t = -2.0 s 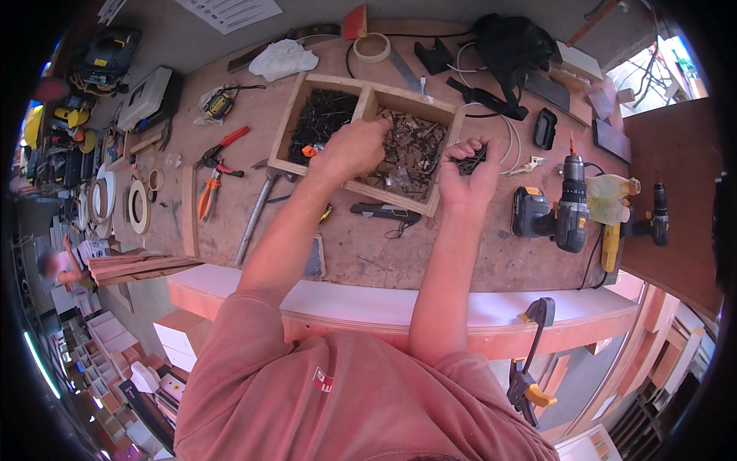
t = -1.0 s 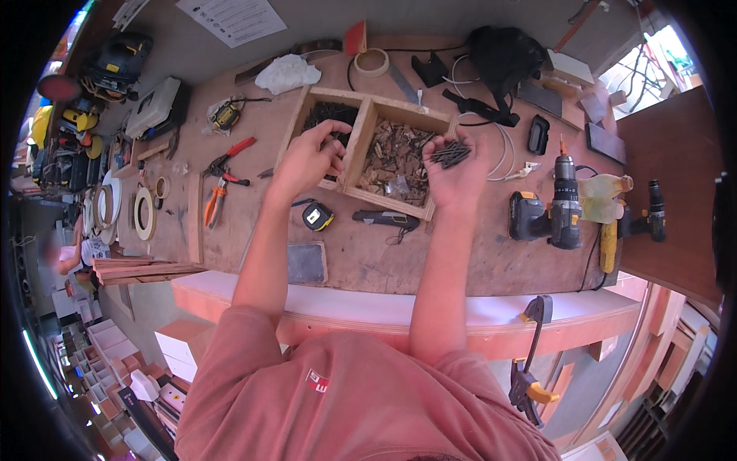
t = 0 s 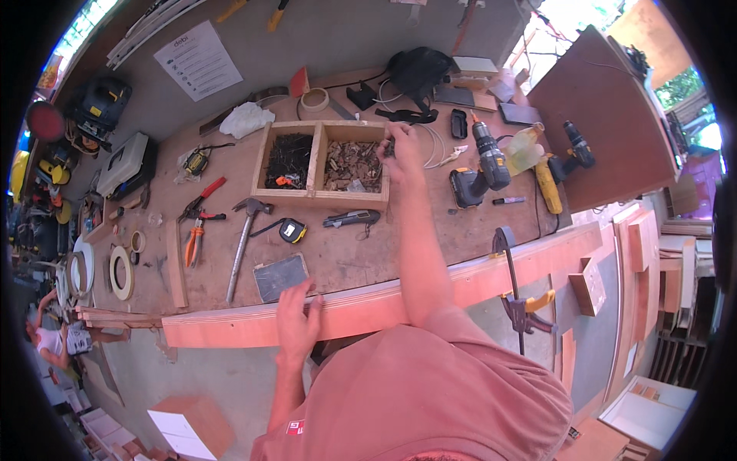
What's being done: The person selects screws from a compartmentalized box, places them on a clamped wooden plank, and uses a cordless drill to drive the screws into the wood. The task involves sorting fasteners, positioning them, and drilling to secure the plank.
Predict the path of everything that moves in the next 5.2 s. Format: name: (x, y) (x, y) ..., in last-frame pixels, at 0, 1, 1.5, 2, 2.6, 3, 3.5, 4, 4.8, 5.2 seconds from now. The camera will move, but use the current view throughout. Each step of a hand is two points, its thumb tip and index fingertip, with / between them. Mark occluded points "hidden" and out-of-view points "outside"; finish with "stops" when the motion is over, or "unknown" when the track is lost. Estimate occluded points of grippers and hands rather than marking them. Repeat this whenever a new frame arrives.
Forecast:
bunch of black screws: (388, 149) (420, 203) stops
long plywood plank: (368, 309) (368, 309) (368, 309) (368, 309) (368, 309) (368, 309) (432, 292) (421, 299) (433, 293) (439, 292)
left hand: (317, 297)/(311, 279) (332, 297)/(327, 284) (333, 296)/(328, 283) (321, 290)/(309, 277) (485, 326)/(479, 294) (458, 308)/(453, 270) (452, 288)/(443, 265) (445, 284)/(437, 273) (455, 284)/(448, 275) (455, 283)/(446, 273)
right hand: (392, 124)/(396, 126) (433, 187)/(436, 186) (446, 188)/(449, 184) (353, 369)/(344, 340) (537, 263)/(547, 245) (539, 249)/(547, 237) (557, 253)/(568, 253) (541, 254)/(535, 250) (544, 259)/(539, 254) (564, 337)/(540, 288)

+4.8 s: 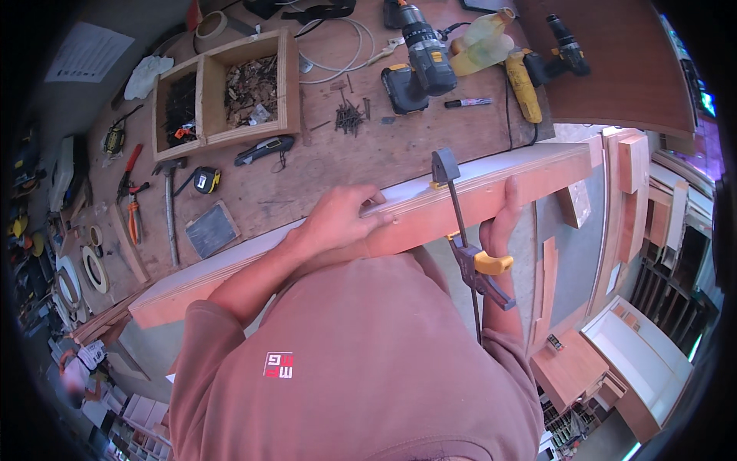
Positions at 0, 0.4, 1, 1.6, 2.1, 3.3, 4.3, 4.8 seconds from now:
gray cordless drill with black chuck: (565, 53) (565, 53) (565, 53) (565, 53) (565, 53) (587, 44) (207, 248) (233, 238)
left hand: (385, 218)/(377, 205) (385, 216)/(376, 202) (383, 218)/(374, 204) (384, 213)/(377, 198) (384, 210)/(380, 194) (335, 210)/(331, 186) (254, 275)/(198, 201) (275, 263)/(203, 201)
right hand: (512, 180)/(507, 171) (519, 316)/(498, 232) (519, 279)/(497, 273) (516, 283)/(499, 252) (500, 274)/(496, 249) (580, 51)/(601, 47) (364, 113)/(364, 101) (357, 115)/(359, 110)

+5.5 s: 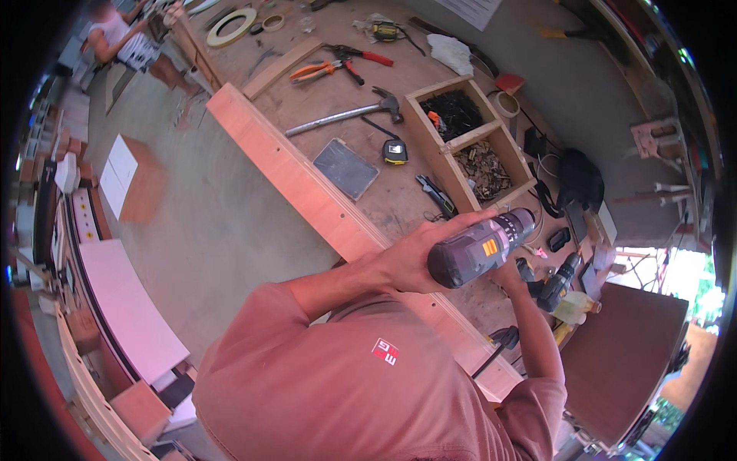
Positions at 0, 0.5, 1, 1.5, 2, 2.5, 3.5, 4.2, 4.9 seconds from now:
gray cordless drill with black chuck: (478, 249) (463, 235) (523, 322) (531, 337) (512, 349) (489, 328) (505, 312) (498, 329) (498, 344)
single black screw: hidden hidden (529, 329) (513, 343) (477, 335) (464, 331) (478, 314) (464, 320) (459, 323)
left hand: (461, 284)/(492, 208) (453, 265)/(467, 207) (479, 329)/(533, 299) (500, 354)/(549, 331) (486, 358)/(519, 340) (471, 337)/(500, 326) (472, 323)/(518, 301) (472, 334)/(506, 318) (475, 347)/(506, 335)
right hand: (484, 263)/(488, 257) (519, 270)/(515, 262) (526, 331)/(535, 327) (505, 342)/(515, 340) (471, 340)/(489, 330) (469, 330)/(482, 320) (475, 324)/(477, 314) (464, 329)/(463, 320) (461, 331)/(458, 323)

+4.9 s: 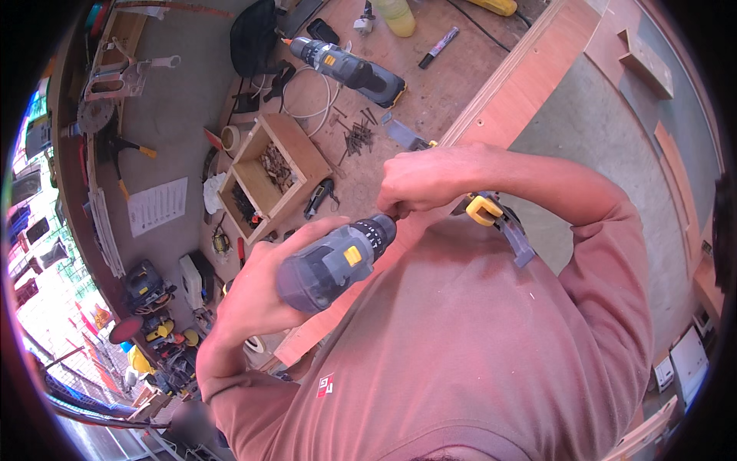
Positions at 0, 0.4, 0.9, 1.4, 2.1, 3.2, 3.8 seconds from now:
gray cordless drill with black chuck: (334, 265) (345, 270) (346, 268) (333, 274) (328, 284) (370, 270) (284, 249)
left hand: (335, 298)/(346, 224) (339, 299)/(358, 226) (350, 302)/(361, 227) (341, 302)/(348, 242) (355, 297)/(356, 240) (359, 292)/(354, 239) (312, 263)/(269, 233)
right hand: (410, 210)/(402, 213) (413, 210)/(408, 211) (414, 196)/(403, 198) (338, 288)/(278, 257) (329, 313)/(333, 326) (350, 308)/(352, 319) (536, 303)/(470, 187)

